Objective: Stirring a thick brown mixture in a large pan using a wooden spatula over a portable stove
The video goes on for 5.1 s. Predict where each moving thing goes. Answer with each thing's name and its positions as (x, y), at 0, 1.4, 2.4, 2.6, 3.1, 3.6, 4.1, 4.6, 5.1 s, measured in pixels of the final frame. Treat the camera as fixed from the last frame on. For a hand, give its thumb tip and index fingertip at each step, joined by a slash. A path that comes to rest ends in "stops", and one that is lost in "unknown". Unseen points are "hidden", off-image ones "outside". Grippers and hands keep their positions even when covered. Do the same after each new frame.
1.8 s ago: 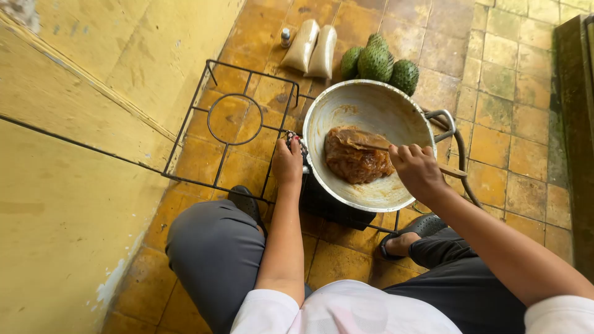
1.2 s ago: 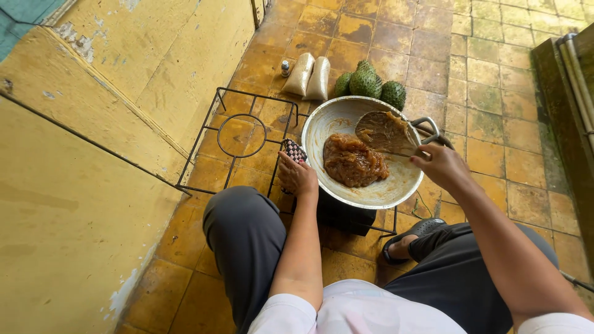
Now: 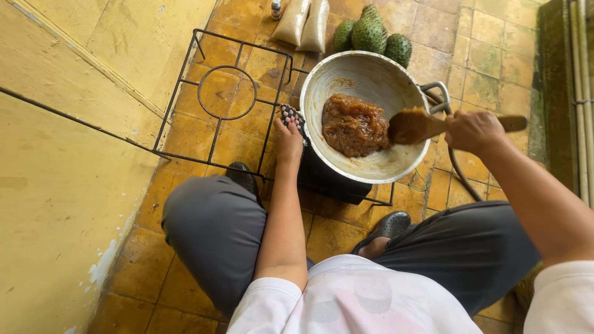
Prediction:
wooden spatula: (445, 125) (403, 143) (450, 126) (418, 144) (352, 126) (403, 143) (396, 136) (420, 159) (355, 131)
right hand: (450, 131)/(459, 131) (408, 141)/(387, 147) (453, 128)/(465, 132) (421, 149)/(423, 150) (355, 126)/(343, 135) (409, 142)/(392, 145) (402, 135)/(387, 146) (436, 161)/(438, 163) (366, 140)/(366, 149)

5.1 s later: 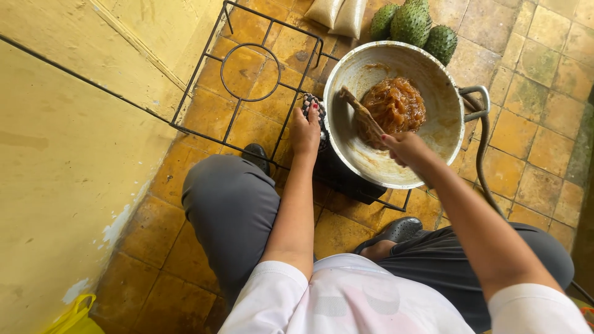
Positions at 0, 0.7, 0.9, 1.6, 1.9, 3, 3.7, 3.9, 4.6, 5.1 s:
wooden spatula: (376, 130) (363, 123) (379, 105) (415, 144) (419, 159) (412, 103) (459, 146) (426, 115) (478, 130) (415, 159)
right hand: (386, 142)/(385, 151) (361, 137)/(362, 150) (376, 107)/(379, 116) (417, 150)/(403, 159) (429, 171)/(430, 176) (427, 123)/(419, 108) (459, 158)/(464, 151) (425, 128)/(432, 122) (483, 137)/(494, 140) (413, 167)/(423, 172)

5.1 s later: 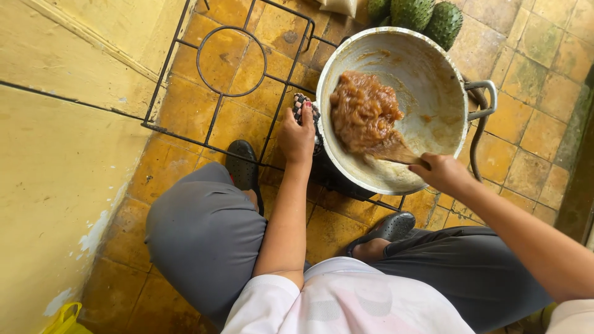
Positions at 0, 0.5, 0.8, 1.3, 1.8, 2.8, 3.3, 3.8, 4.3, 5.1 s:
wooden spatula: (413, 159) (394, 139) (429, 158) (444, 149) (418, 155) (388, 145) (385, 144) (382, 134) (387, 141) (403, 145)
right hand: (411, 168)/(421, 172) (399, 124)/(384, 134) (437, 154)/(418, 162) (453, 147)/(424, 156) (425, 174)/(431, 166) (391, 157)/(397, 148) (385, 152)/(391, 152) (388, 149)/(393, 143) (389, 153)/(397, 147) (402, 159)/(408, 151)

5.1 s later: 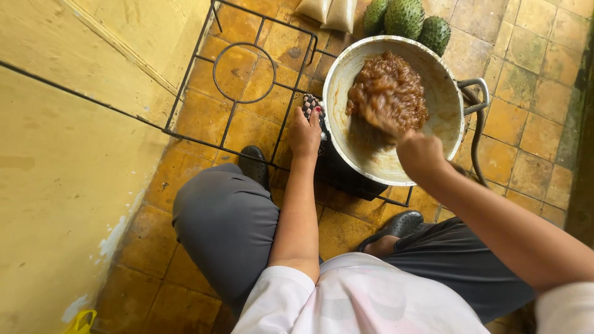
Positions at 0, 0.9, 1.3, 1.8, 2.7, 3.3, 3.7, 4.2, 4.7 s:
wooden spatula: (405, 136) (411, 130) (413, 142) (408, 141) (404, 157) (399, 143) (399, 157) (399, 156) (412, 151)
left hand: (315, 107)/(306, 113) (316, 107)/(306, 111) (316, 109)/(306, 114) (316, 109)/(306, 115) (317, 110)/(307, 116) (319, 115)/(307, 107) (316, 120)/(308, 106) (316, 122)/(305, 107) (313, 124)/(309, 110)
right hand: (405, 150)/(410, 142) (406, 134)/(414, 122) (414, 146)/(417, 135) (409, 148)/(413, 137) (409, 168)/(413, 164) (401, 153)/(407, 149) (408, 163)/(413, 162) (406, 166)/(415, 168) (421, 164)/(421, 161)

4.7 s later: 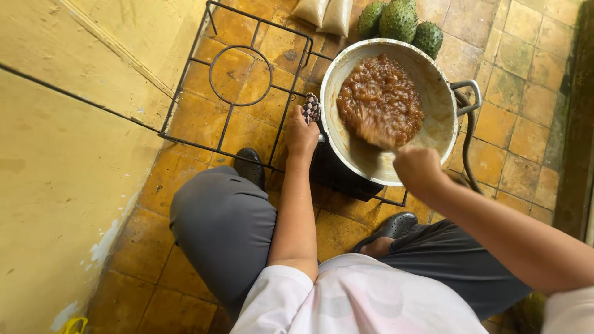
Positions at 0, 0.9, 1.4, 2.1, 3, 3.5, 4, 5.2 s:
wooden spatula: (405, 153) (408, 131) (407, 131) (400, 151) (458, 196) (458, 196) (405, 165) (428, 102)
checkered pot-holder cloth: (311, 107) (313, 109) (311, 109) (309, 109) (292, 109) (300, 110) (301, 111) (303, 117)
left hand: (309, 126)/(305, 112) (309, 126)/(307, 112) (309, 129)/(309, 117) (304, 127)/(304, 114) (290, 127)/(284, 113) (298, 128)/(291, 115) (299, 128)/(293, 114) (300, 132)/(297, 123)
right hand: (414, 166)/(414, 163) (408, 138)/(412, 127) (409, 137)/(411, 127) (408, 167)/(407, 165) outside (386, 188)/(392, 181) (409, 185)/(407, 176) (427, 116)/(437, 110)

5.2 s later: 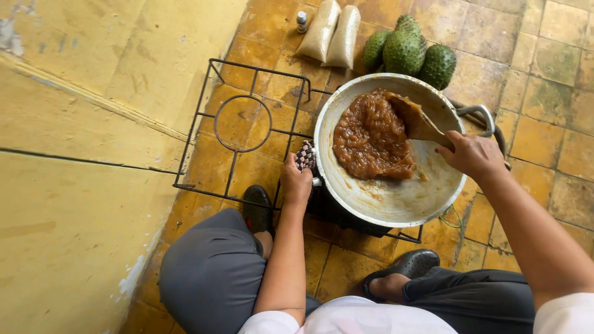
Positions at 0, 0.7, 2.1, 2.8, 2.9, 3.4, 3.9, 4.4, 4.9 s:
wooden spatula: (436, 135) (486, 185) (455, 174) (450, 176) (448, 176) (478, 160) (404, 197) (403, 175) (437, 190)
checkered pot-holder cloth: (305, 156) (305, 148) (297, 139) (293, 146) (297, 145) stops
left hand: (303, 171)/(300, 161) (303, 163)/(295, 144) (299, 152)/(286, 144) (295, 160)/(291, 154) (296, 150)/(282, 147) (294, 150)/(288, 149) (297, 146)/(291, 151) stops
right hand: (436, 150)/(448, 141) (497, 198)/(510, 196) (407, 237)/(409, 233) (457, 215)/(476, 207) (451, 207)/(463, 201) (488, 176)/(492, 157) (409, 214)/(414, 210) (411, 175)/(390, 180) (447, 206)/(418, 211)

